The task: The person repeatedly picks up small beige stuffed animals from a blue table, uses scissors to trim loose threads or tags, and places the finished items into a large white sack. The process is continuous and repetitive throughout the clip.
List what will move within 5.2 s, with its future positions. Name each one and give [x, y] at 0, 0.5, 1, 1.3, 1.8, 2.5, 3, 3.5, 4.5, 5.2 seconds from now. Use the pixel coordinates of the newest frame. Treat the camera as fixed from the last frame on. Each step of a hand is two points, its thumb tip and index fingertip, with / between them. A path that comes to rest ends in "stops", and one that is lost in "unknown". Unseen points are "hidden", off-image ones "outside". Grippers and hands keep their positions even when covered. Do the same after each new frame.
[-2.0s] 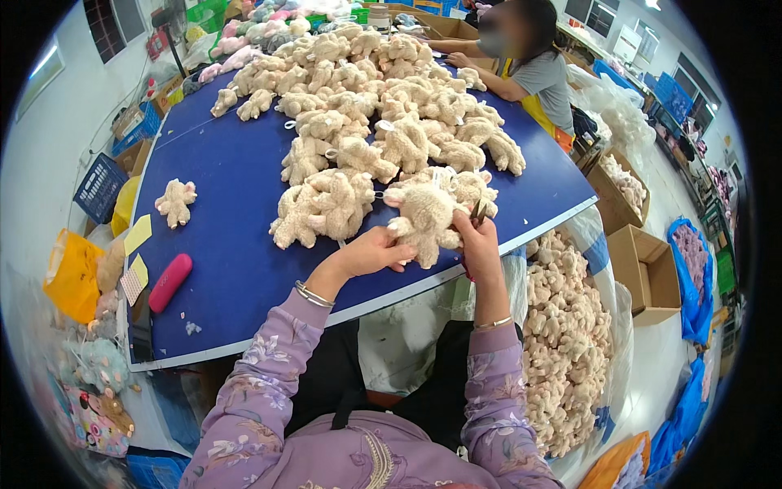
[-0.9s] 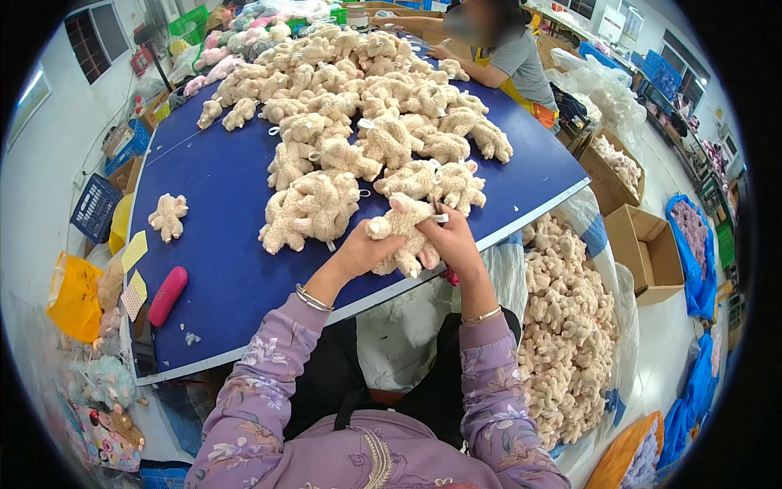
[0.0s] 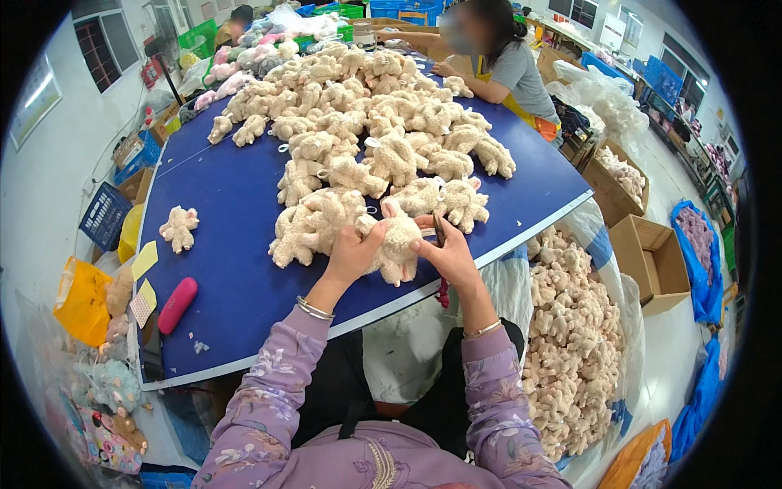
beige stuffed animal: [395, 242] [616, 117] hidden hidden hidden hidden hidden hidden hidden hidden
beige stuffed animal: [463, 202] [463, 202] [465, 203] [399, 220] [386, 230] [385, 229] [388, 231] [403, 208] [376, 216] [606, 191]
small scissors with red cord: [439, 231] [510, 220] [471, 221] [445, 222] [438, 229] [444, 235] [441, 236] [456, 230] [434, 237] [544, 217]
left hand: [383, 224]/[387, 235] [371, 213]/[377, 238] [379, 225]/[378, 243] [386, 236]/[382, 212] [369, 212]/[363, 200] [373, 211]/[378, 206] [375, 213]/[380, 209] [387, 225]/[392, 226] [391, 231]/[394, 213] [404, 235]/[403, 226]
right hand: [410, 243]/[415, 226] [512, 192]/[501, 182] [474, 208]/[480, 207] [429, 225]/[423, 224] [416, 228]/[418, 237] [414, 243]/[418, 225] [413, 245]/[416, 223] [431, 233]/[436, 220] [415, 235]/[420, 234] [537, 196]/[513, 188]

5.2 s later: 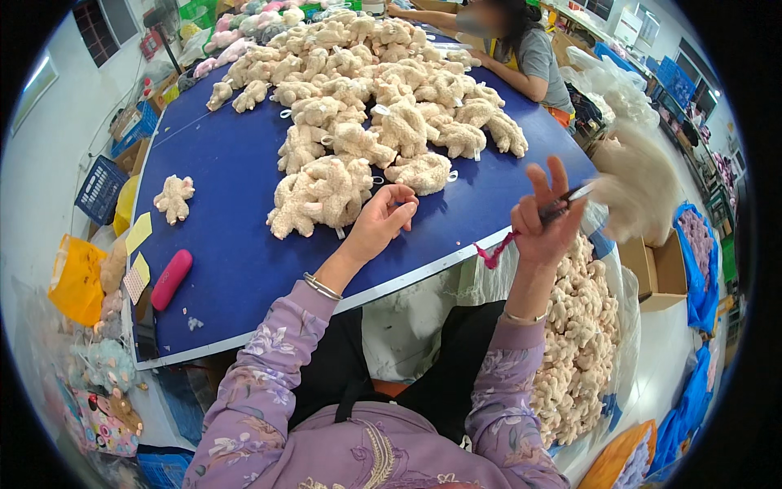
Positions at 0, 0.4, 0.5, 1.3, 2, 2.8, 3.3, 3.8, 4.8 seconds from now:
beige stuffed animal: [420, 172] [411, 175] [419, 168] [427, 233] [396, 182] [675, 213] hidden hidden hidden
beige stuffed animal: [338, 193] [338, 193] [338, 193] [338, 193] [338, 193] [371, 195] [390, 196] [423, 187] [405, 201]
small scissors with red cord: [565, 202] [533, 196] [529, 195] [481, 187] [452, 193] [500, 202] [473, 200] [447, 198] [457, 204]
left hand: [413, 207]/[413, 198] [403, 201]/[405, 199] [401, 200]/[402, 196] [419, 232]/[428, 224] [378, 178]/[388, 177] [356, 169]/[364, 162] [389, 197]/[376, 169] [397, 202]/[385, 172] [397, 195]/[383, 177]
right hand: [559, 179]/[534, 168] [426, 190]/[430, 173] [430, 186]/[433, 175] [459, 189]/[456, 181] [440, 192]/[429, 201] [513, 169]/[486, 165] [389, 234]/[406, 207] [426, 198]/[426, 202] [439, 200]/[434, 202]

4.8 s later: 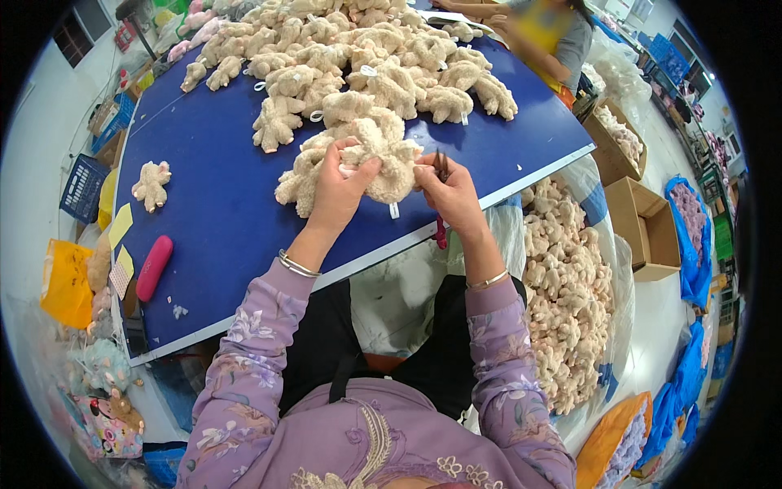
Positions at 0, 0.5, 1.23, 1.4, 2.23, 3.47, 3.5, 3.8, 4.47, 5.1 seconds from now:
beige stuffed animal: [382, 165] [396, 162] [401, 164] [388, 165] [384, 173] [386, 169] [386, 169] [389, 175] [413, 168] [404, 172]
small scissors with red cord: [441, 167] [461, 166] [462, 166] [441, 168] [449, 168] [415, 176] [415, 176] [428, 175] [459, 159] [452, 157]
left hand: [376, 161]/[361, 143] [389, 174]/[377, 144] [364, 151]/[384, 141] [375, 161]/[387, 149] [371, 160]/[379, 151] [370, 158]/[378, 153] [370, 158]/[378, 153] [374, 160]/[381, 155] [383, 164]/[385, 164] [386, 169]/[391, 171]
right hand: [422, 164]/[416, 166] [451, 152]/[437, 167] [433, 165]/[433, 158] [411, 174]/[418, 171] [422, 173]/[422, 178] [409, 180]/[420, 194] [409, 179]/[420, 193] [438, 161]/[430, 183] [435, 158]/[433, 158] [434, 156]/[427, 154]

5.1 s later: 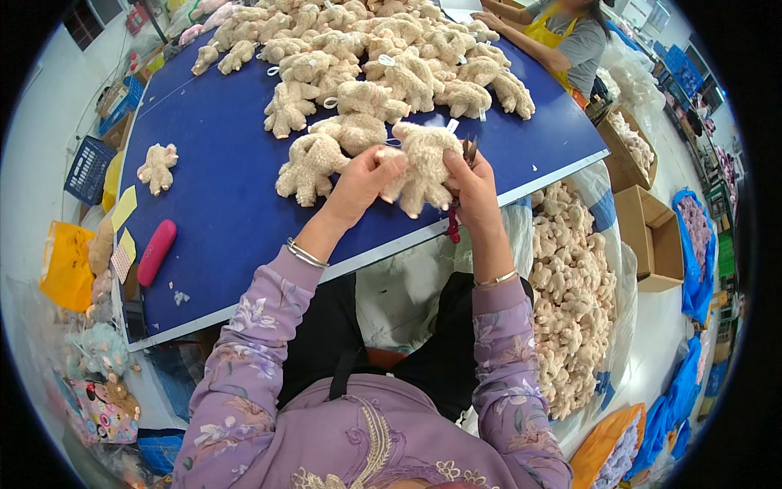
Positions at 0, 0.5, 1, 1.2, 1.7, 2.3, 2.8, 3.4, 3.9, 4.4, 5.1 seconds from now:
beige stuffed animal: [422, 165] [438, 185] [431, 161] [420, 150] [667, 161] hidden hidden hidden hidden hidden hidden
beige stuffed animal: [351, 131] [351, 131] [351, 131] [351, 131] [351, 131] [396, 155] [408, 153] [431, 143] [410, 154] [407, 148] [386, 163]
small scissors with red cord: [469, 153] [477, 158] [479, 165] [467, 177] [545, 164] [453, 164] [467, 158] [465, 159] [488, 163] [446, 163] [456, 159]
left hand: [402, 160]/[406, 163] [425, 206]/[429, 206] [418, 195]/[425, 184] [415, 185]/[419, 176] [388, 150]/[374, 118] [371, 151]/[373, 142] [369, 137]/[380, 132] [386, 152]/[378, 135] [400, 162]/[408, 154] [385, 155]/[402, 146] [337, 154]/[345, 151]
right hand: [451, 151]/[443, 148] [453, 157]/[445, 160] [488, 135]/[459, 160] [469, 144]/[449, 165] [578, 148]/[528, 127] [432, 160]/[426, 156] [441, 152]/[436, 158] [438, 152]/[444, 151] [468, 149]/[451, 151] [428, 158]/[425, 153] [435, 176]/[435, 178]

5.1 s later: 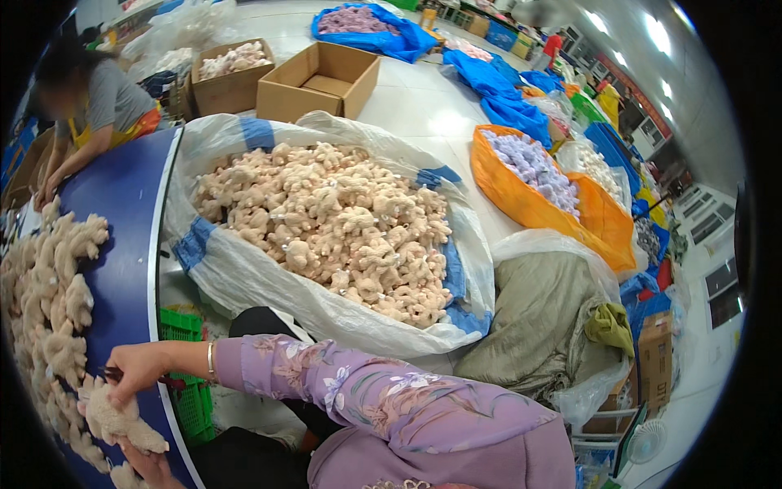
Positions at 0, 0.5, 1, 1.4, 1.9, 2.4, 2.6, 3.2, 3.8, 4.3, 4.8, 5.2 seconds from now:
beige stuffed animal: [120, 418] [120, 373] [119, 390] [119, 392] [120, 393] [119, 381] [118, 381] [126, 390] [132, 384] [124, 399] [123, 409] [142, 416]
small scissors with red cord: [111, 372] hidden hidden hidden hidden [111, 330] [110, 329] [109, 333] [109, 336] [109, 348] hidden hidden
left hand: [120, 434]/[120, 421] [125, 414]/[125, 407] [131, 419]/[123, 417] [130, 421]/[124, 416] [131, 429]/[127, 429] [134, 432]/[133, 437] [134, 431]/[133, 435] [133, 416]/[120, 408] [152, 410]/[147, 401] [153, 415]/[154, 408] [154, 416]/[150, 411] [166, 432]/[158, 419]
right hand: [122, 401]/[127, 394] [117, 359]/[122, 354] [119, 370]/[125, 365] [120, 373]/[126, 367] [120, 367]/[122, 364] [114, 347]/[118, 351] [113, 348]/[117, 352] [118, 366]/[125, 369] [115, 358]/[123, 358] [107, 370]/[119, 377] [105, 381]/[119, 380] [109, 377]/[118, 373]

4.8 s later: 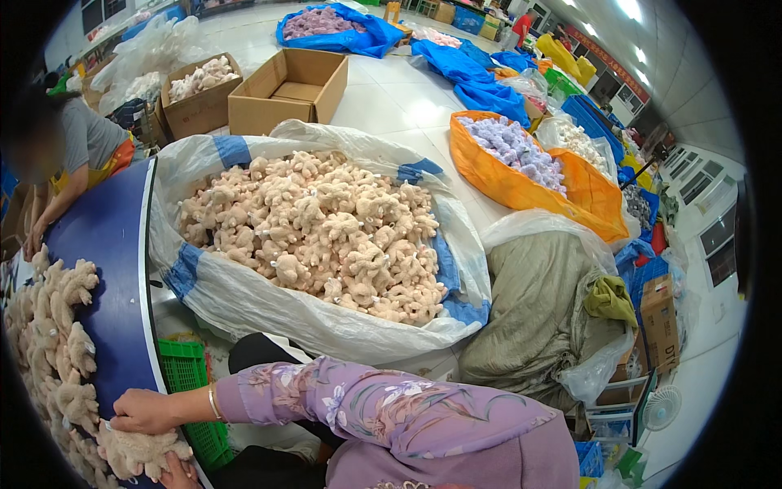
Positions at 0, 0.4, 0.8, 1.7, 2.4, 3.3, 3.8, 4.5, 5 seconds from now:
beige stuffed animal: [141, 449] [160, 452] [120, 462] [119, 461] [134, 456] [134, 452] [161, 131] hidden hidden
beige stuffed animal: [116, 448] [116, 448] [116, 448] [116, 448] [116, 448] [116, 448] [116, 448] [136, 481] [136, 461]
small scissors with red cord: hidden hidden hidden hidden hidden [121, 411] [124, 426] [129, 446] [126, 436]
left hand: [171, 451]/[166, 446] [185, 464]/[175, 452] [152, 462]/[144, 458] [148, 463]/[144, 460] [168, 460]/[163, 452] [166, 466]/[158, 454] outside [143, 477]/[145, 472] [146, 464]/[150, 460]
right hand: [119, 426]/[131, 421] [122, 420]/[129, 415] [132, 442]/[136, 430] [163, 469]/[149, 453] [137, 446]/[131, 436] [135, 436]/[142, 429] [115, 392]/[124, 397] [146, 467]/[139, 461] [145, 453]/[138, 443]

